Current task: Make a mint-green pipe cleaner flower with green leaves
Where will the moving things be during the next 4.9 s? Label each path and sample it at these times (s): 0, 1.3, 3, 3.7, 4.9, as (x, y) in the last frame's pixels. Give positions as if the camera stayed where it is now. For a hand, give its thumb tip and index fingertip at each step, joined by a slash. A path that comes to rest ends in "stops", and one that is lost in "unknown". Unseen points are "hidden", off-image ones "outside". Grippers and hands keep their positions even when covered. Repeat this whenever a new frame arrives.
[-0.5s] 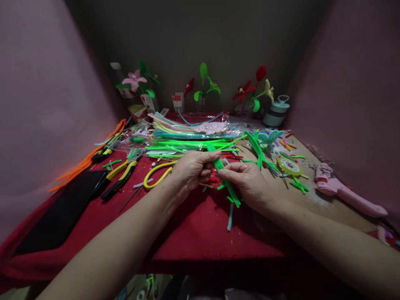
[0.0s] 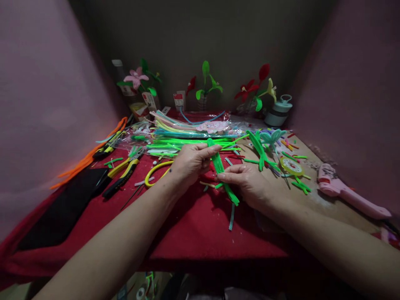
green pipe cleaner leaf: (221, 170) (220, 173) (223, 162) (218, 169) (237, 148)
left hand: (223, 149)/(213, 156) (211, 140)/(208, 145) (229, 159)/(222, 165) (207, 139)/(204, 141) (215, 158)/(211, 165)
right hand: (217, 177)/(221, 184) (219, 180)/(221, 184) (221, 170)/(221, 174) (217, 176)/(221, 183) (228, 157)/(238, 166)

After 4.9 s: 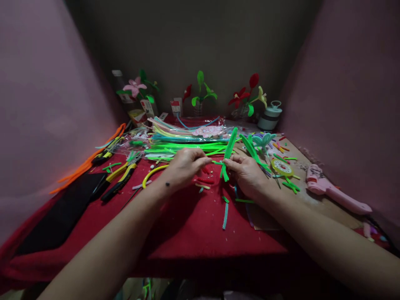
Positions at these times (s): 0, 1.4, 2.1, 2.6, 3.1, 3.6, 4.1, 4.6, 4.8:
green pipe cleaner leaf: (229, 151) (232, 150) (229, 152) (228, 153) (231, 146) (219, 153) (215, 150) (214, 154) (214, 155)
scissors with red and yellow handles: (156, 174) (198, 180) (200, 181) (196, 183) (175, 181) (156, 179) stops
left hand: (209, 160)/(205, 167) (194, 187)/(202, 167) (193, 183)/(205, 169) (188, 185)/(192, 185) unknown
right hand: (221, 159)/(231, 168) (228, 163)/(232, 161) (223, 169)/(227, 162) (223, 172)/(227, 167) (225, 159)/(228, 160) (222, 172)/(222, 168) (220, 167)/(225, 173) (219, 170)/(226, 175) (218, 170)/(227, 175)

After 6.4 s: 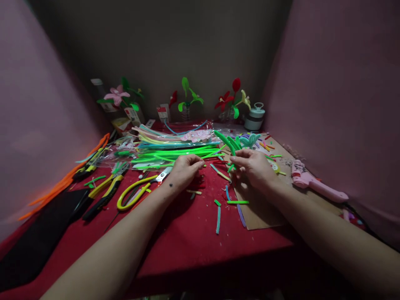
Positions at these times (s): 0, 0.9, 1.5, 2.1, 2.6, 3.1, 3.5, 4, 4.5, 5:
green pipe cleaner leaf: (227, 142) (231, 157) (231, 157) (231, 157) hidden hidden hidden hidden hidden hidden
mint-green pipe cleaner flower: (248, 142) (248, 142) (273, 122) (301, 118) (268, 133) (253, 115) (242, 128) (249, 132) (252, 132) (248, 133)
yellowish tape roll: (273, 165) (274, 161) (276, 158) (284, 180) (253, 180) (243, 168) (235, 173) (239, 173) stops
short red pipe cleaner scrap: hidden hidden (266, 149) (255, 164) (233, 166) (220, 194) stops
right hand: (228, 158)/(234, 158) (256, 158)/(258, 163) (268, 145)/(269, 148) (275, 155)/(278, 153) (251, 159)/(256, 157) (243, 147)/(246, 146) (229, 154)/(228, 154) (230, 160)/(231, 158) (231, 157)/(233, 159) (229, 160)/(229, 162)

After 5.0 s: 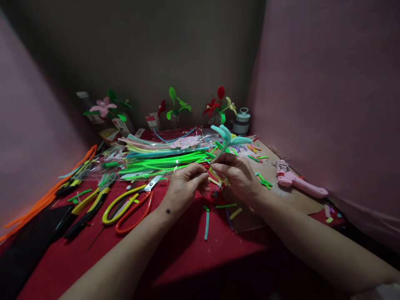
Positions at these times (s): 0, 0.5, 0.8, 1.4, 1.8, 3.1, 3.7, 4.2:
mint-green pipe cleaner flower: (229, 139) (232, 135) (235, 137) (240, 141) (241, 137) (268, 113) (240, 131) (232, 132)
yellowish tape roll: (220, 176) (220, 177) (222, 179) (217, 179) hidden (245, 149) (227, 169) (225, 172)
left hand: (211, 175)/(208, 177) (212, 176)/(212, 181) (215, 179)/(209, 178) (211, 179)/(209, 186) (209, 174)/(212, 185) (223, 163)/(218, 169) (215, 157)/(214, 163) (218, 166)/(216, 161)
right hand: (213, 166)/(214, 168) (213, 167)/(216, 170) (214, 165)/(218, 170) (214, 173)/(213, 170) (216, 170)/(214, 169) (244, 139)/(246, 141) (218, 162)/(219, 162) (216, 164)/(217, 164)

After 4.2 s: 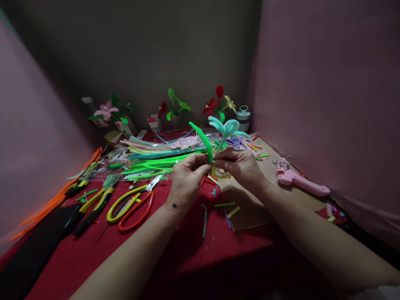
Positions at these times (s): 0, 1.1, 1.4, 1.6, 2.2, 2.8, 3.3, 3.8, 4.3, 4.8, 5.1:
green pipe cleaner leaf: (204, 139) (213, 140) (220, 139) (219, 139) (219, 141) (221, 146) (224, 150) (232, 153) (240, 158) (242, 158) (237, 158)
mint-green pipe cleaner flower: (227, 131) (233, 132) (234, 134) (234, 133) (230, 133) (234, 134) (236, 134) (245, 137) (246, 140) (244, 137) (238, 138)
yellowish tape roll: (221, 171) (220, 176) (218, 176) (219, 176) (219, 177) (219, 173) (218, 178) (216, 175) (219, 174) (217, 172) (212, 187)
left hand: (214, 166)/(213, 161) (216, 170)/(215, 165) (211, 168)/(213, 165) (209, 168)/(214, 167) (210, 169)/(213, 168) (210, 167)/(208, 164) (212, 172)/(206, 168) (211, 167)/(211, 166) (210, 168)/(213, 170) (211, 168)/(209, 172) (210, 167)/(207, 171)
right hand: (212, 164)/(213, 163) (213, 164)/(217, 163) (213, 163)/(213, 163) (211, 164)/(214, 162) (210, 163)/(214, 164) (211, 168)/(212, 164) (212, 168)/(211, 163) (211, 163)/(214, 161) (213, 163)/(211, 161) (212, 167)/(212, 167) (210, 168)/(205, 167)

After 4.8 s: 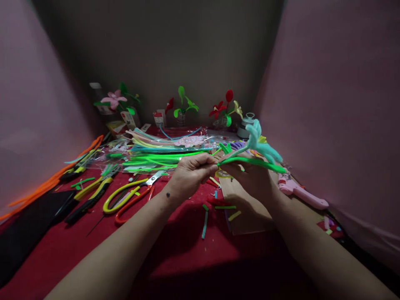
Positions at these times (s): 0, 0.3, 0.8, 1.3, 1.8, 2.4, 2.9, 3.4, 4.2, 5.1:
green pipe cleaner leaf: (252, 162) (248, 161) (242, 159) (244, 152) (236, 145) (237, 142) (232, 138) (240, 148) (225, 146) (246, 148)
mint-green pipe cleaner flower: (256, 142) (251, 142) (248, 142) (247, 135) (249, 137) (256, 140) (249, 140) (259, 139) (242, 128) (249, 132)
yellowish tape roll: (225, 173) (220, 187) (217, 180) (226, 183) (227, 187) (229, 180) (226, 181) (232, 184) (227, 181) (230, 178)
left hand: (220, 168)/(218, 172) (218, 168)/(215, 171) (212, 164)/(211, 170) (217, 165)/(212, 170) (220, 176)/(213, 177) (222, 168)/(218, 175) (214, 169)/(216, 173) (223, 178)/(219, 178) (214, 165)/(213, 168) (218, 167)/(217, 168)
right hand: (221, 168)/(220, 168) (221, 168)/(214, 167) (217, 171)/(219, 167) (216, 166)/(218, 166) (219, 172)/(220, 169) (220, 165)/(218, 165) (217, 162)/(213, 163) (225, 176)/(224, 168) (218, 166)/(219, 167) (221, 161)/(223, 162)

